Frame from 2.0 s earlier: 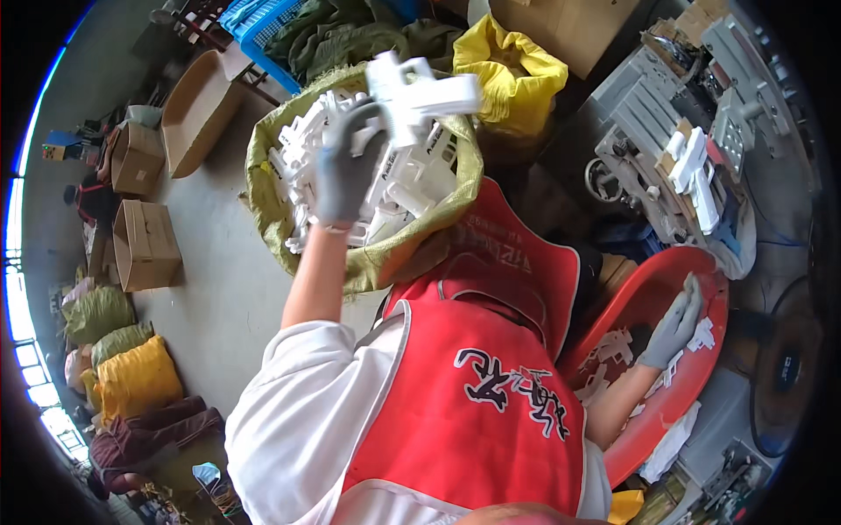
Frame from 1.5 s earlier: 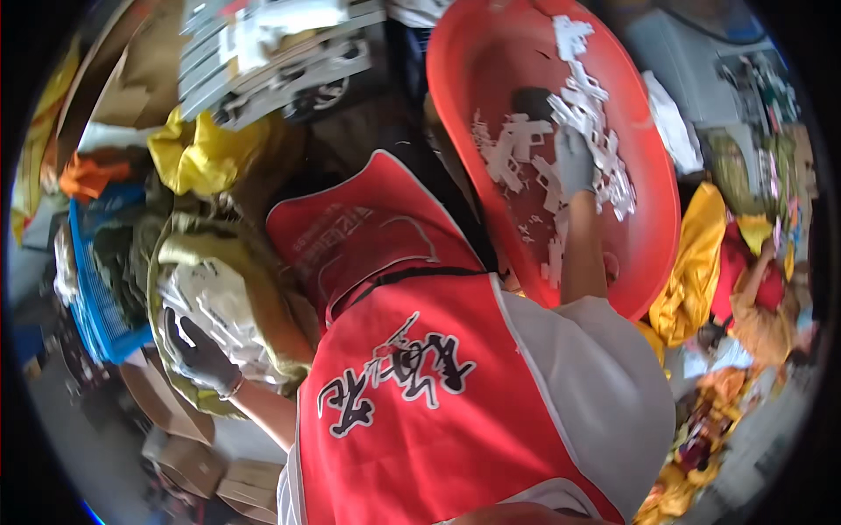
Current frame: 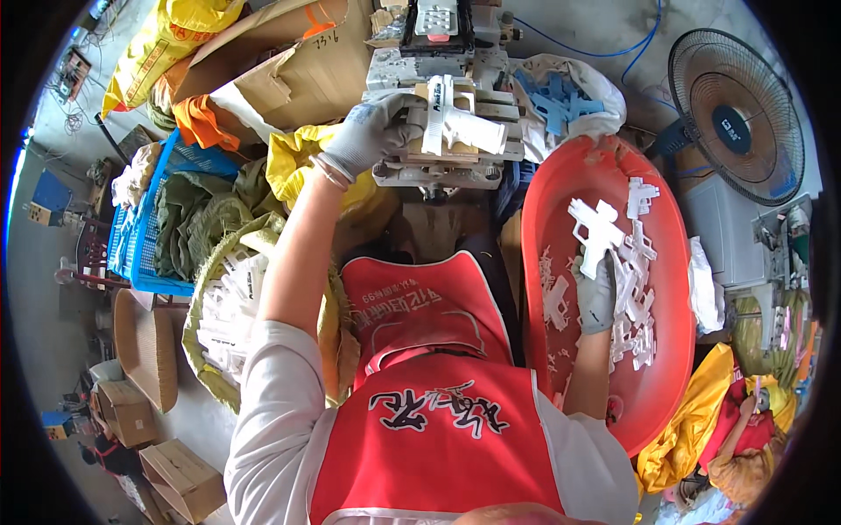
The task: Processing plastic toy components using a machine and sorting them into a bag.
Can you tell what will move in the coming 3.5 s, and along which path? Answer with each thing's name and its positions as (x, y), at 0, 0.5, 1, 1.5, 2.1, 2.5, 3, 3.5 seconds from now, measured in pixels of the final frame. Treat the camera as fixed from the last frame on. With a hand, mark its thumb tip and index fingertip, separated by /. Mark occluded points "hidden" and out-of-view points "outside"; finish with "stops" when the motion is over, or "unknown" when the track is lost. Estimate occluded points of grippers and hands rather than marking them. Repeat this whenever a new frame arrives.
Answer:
white plastic toy gun: (453, 119) (331, 140) (241, 237) (224, 288) hidden hidden hidden hidden
white plastic toy gun: (597, 232) (448, 118) (455, 125) (455, 125) (455, 125) (455, 125) (414, 75) (295, 185)
white plastic toy gun: hidden hidden hidden hidden hidden (573, 274) (568, 148) (455, 122)
left hand: (414, 134)/(417, 105) (304, 170)/(298, 153) (222, 283)/(215, 264) (216, 323)/(208, 308) (253, 262)/(248, 247) (373, 154)/(371, 129) (374, 110)/(373, 86) (273, 223)/(264, 201)
right hand: (607, 258)/(599, 240) (493, 144)/(479, 116) (582, 228)/(579, 218) (556, 273)/(557, 278) (575, 292)/(583, 281) (579, 294)/(586, 281) (582, 195)/(582, 170) (497, 152)/(486, 118)

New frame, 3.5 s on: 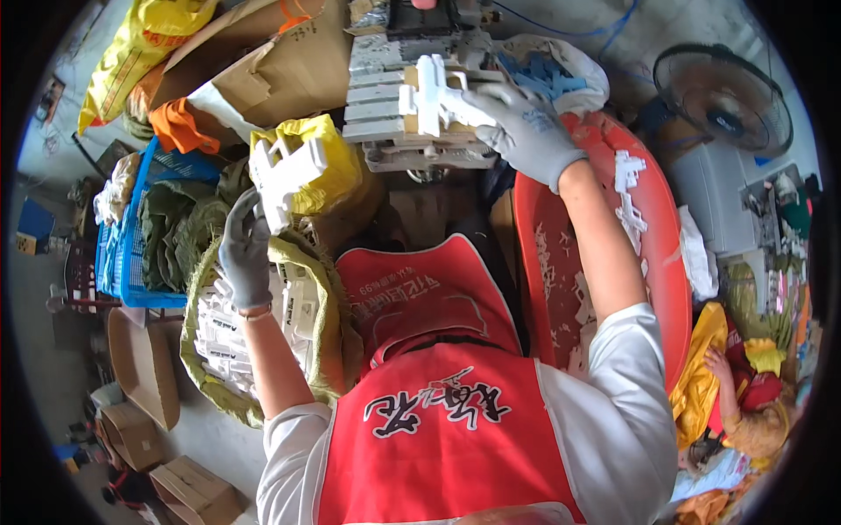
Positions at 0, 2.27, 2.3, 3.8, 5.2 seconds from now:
bunch of white plastic toy guns: (633, 226) (593, 238) (593, 240) (580, 245) (555, 273)
left hand: (263, 217)/(252, 196) (302, 247)/(298, 237) (302, 246)/(299, 236) (341, 244)/(343, 235) (356, 254)/(357, 246)
right hand: (488, 127)/(475, 94) (600, 264)/(612, 248) (603, 267)/(616, 253) (592, 247)/(598, 239) (610, 189)/(622, 193)

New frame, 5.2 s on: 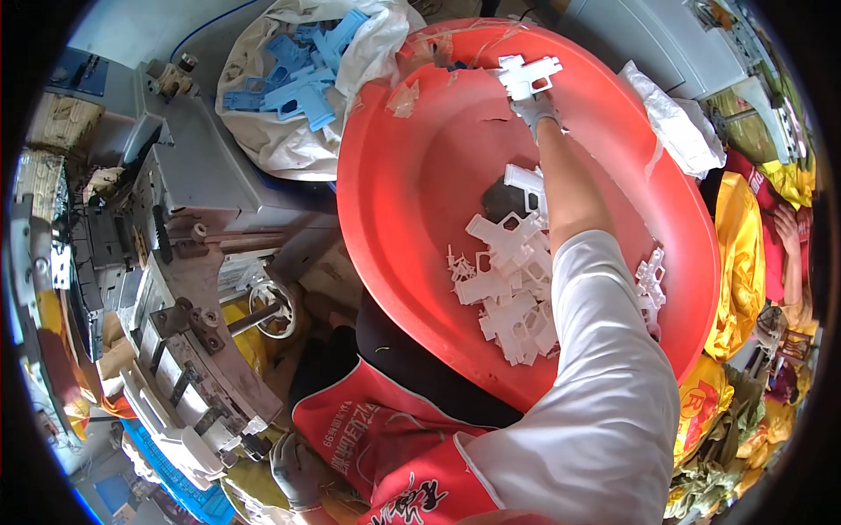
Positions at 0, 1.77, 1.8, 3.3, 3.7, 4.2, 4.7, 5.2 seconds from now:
white plastic toy gun: (168, 430) (178, 399) (179, 397) (238, 466) (274, 522) hidden hidden hidden
white plastic toy gun: (527, 76) (526, 239) (527, 243) (174, 432) stops
green woven sack of toy parts: (269, 496) (269, 496) (269, 496) (269, 496) (306, 487) (313, 474) (298, 490) (301, 497)
left hand: (299, 444)/(294, 434) (191, 442)/(162, 426) (190, 440)/(160, 424) (259, 503)/(243, 501) outside outside outside outside
right hand: (523, 99)/(542, 90) (548, 252)/(532, 236) (548, 255)/(532, 239) (260, 385)/(214, 353) (445, 329)/(429, 306) (273, 468)/(270, 445) (216, 436)/(227, 434) (216, 437)/(222, 428)

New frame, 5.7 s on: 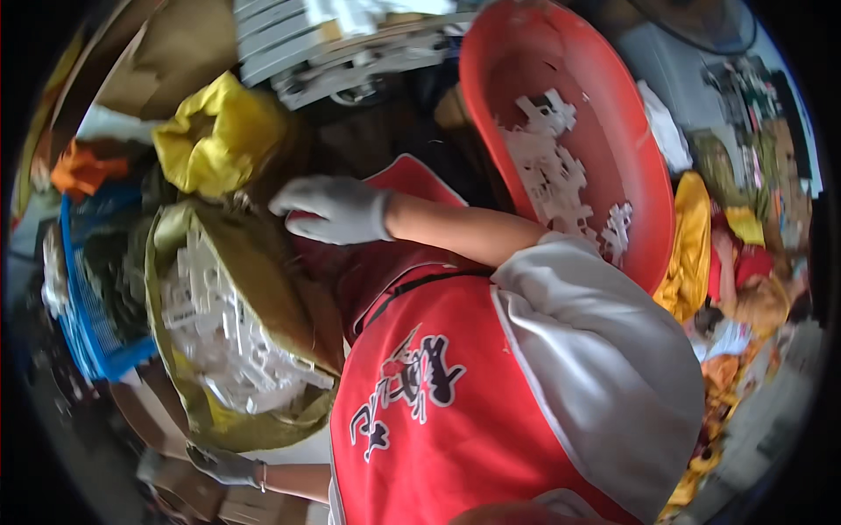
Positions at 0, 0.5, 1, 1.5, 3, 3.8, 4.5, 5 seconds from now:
white plastic toy gun: (368, 8) (368, 8) (368, 8) outside (372, 6) (226, 168) hidden hidden
white plastic toy gun: hidden (540, 146) (532, 158) (566, 133) (533, 110) outside outside outside
green woven sack of toy parts: (243, 325) (239, 306) (225, 306) stops
left hand: (194, 445)/(188, 447) (198, 361)/(187, 361) (147, 338)/(132, 332) (320, 35)/outside (316, 35)/outside (213, 231)/(188, 212) (169, 326)/(154, 320) (281, 201)/(277, 181)
right hand: (293, 229)/(281, 212) (539, 163)/(539, 148) (546, 173)/(542, 167) (577, 149)/(562, 145) (547, 138)/(530, 119) (423, 14)/outside (480, 221)/(481, 207) (608, 280)/(606, 277)

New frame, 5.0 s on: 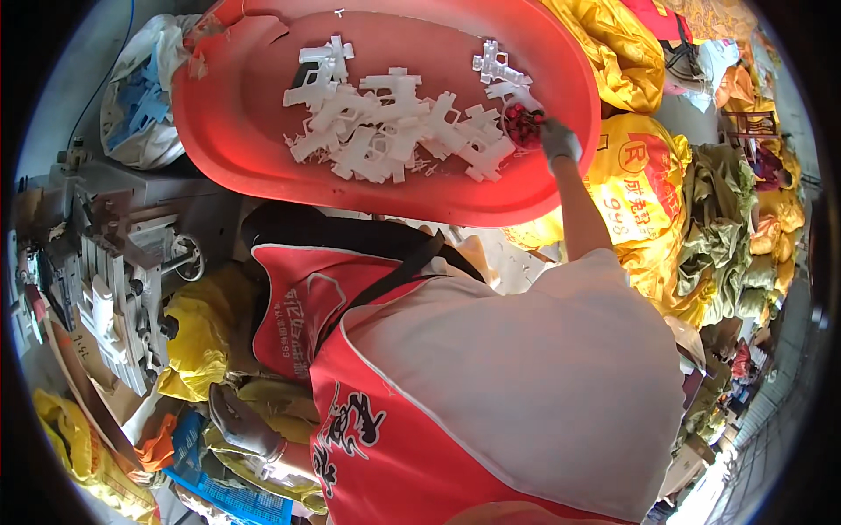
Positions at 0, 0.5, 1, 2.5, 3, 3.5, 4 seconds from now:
white plastic toy gun: hidden hidden hidden hidden (293, 98) (293, 99) (347, 90)
left hand: (222, 396)/(211, 388) (233, 392)/(224, 383) (238, 381)/(227, 372) (258, 380)/(248, 372) (260, 384)/(250, 376) (261, 392)/(250, 387) (199, 389)/(186, 385)
right hand: (542, 127)/(539, 124) (537, 117)/(538, 111) (537, 120)/(539, 115) (251, 520)/(223, 504) (305, 106)/(300, 95) (301, 102)/(284, 91) (366, 80)/(356, 68)

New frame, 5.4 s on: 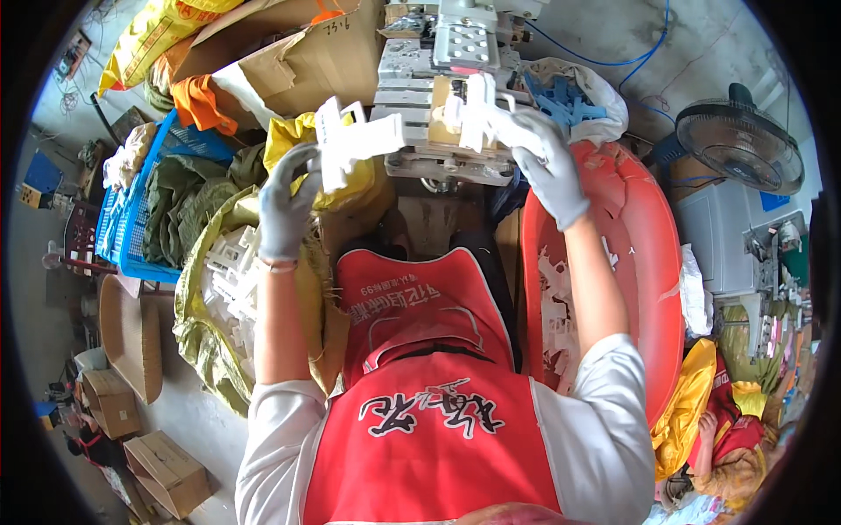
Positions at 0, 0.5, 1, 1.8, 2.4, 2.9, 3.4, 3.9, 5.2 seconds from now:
white plastic toy gun: (352, 140) (243, 249) hidden hidden hidden hidden hidden hidden hidden
white plastic toy gun: hidden hidden hidden (579, 282) (571, 277) (575, 268) (576, 267) (574, 267) (568, 267)
left hand: (314, 172)/(309, 152) (237, 286)/(224, 272) (217, 271)/(214, 258) (279, 247)/(280, 234) (358, 182)/(362, 163) (356, 185)/(360, 167) (383, 141)/(387, 121) (389, 135)/(394, 118) (382, 133)/(389, 118)
right hand: (522, 152)/(522, 121) (534, 154)/(529, 124) (601, 283)/(605, 280) (565, 284)/(579, 271) (563, 294)/(580, 279) (570, 287)/(577, 277) (578, 282)/(580, 272) (577, 281)/(576, 272) (576, 281)/(569, 271)

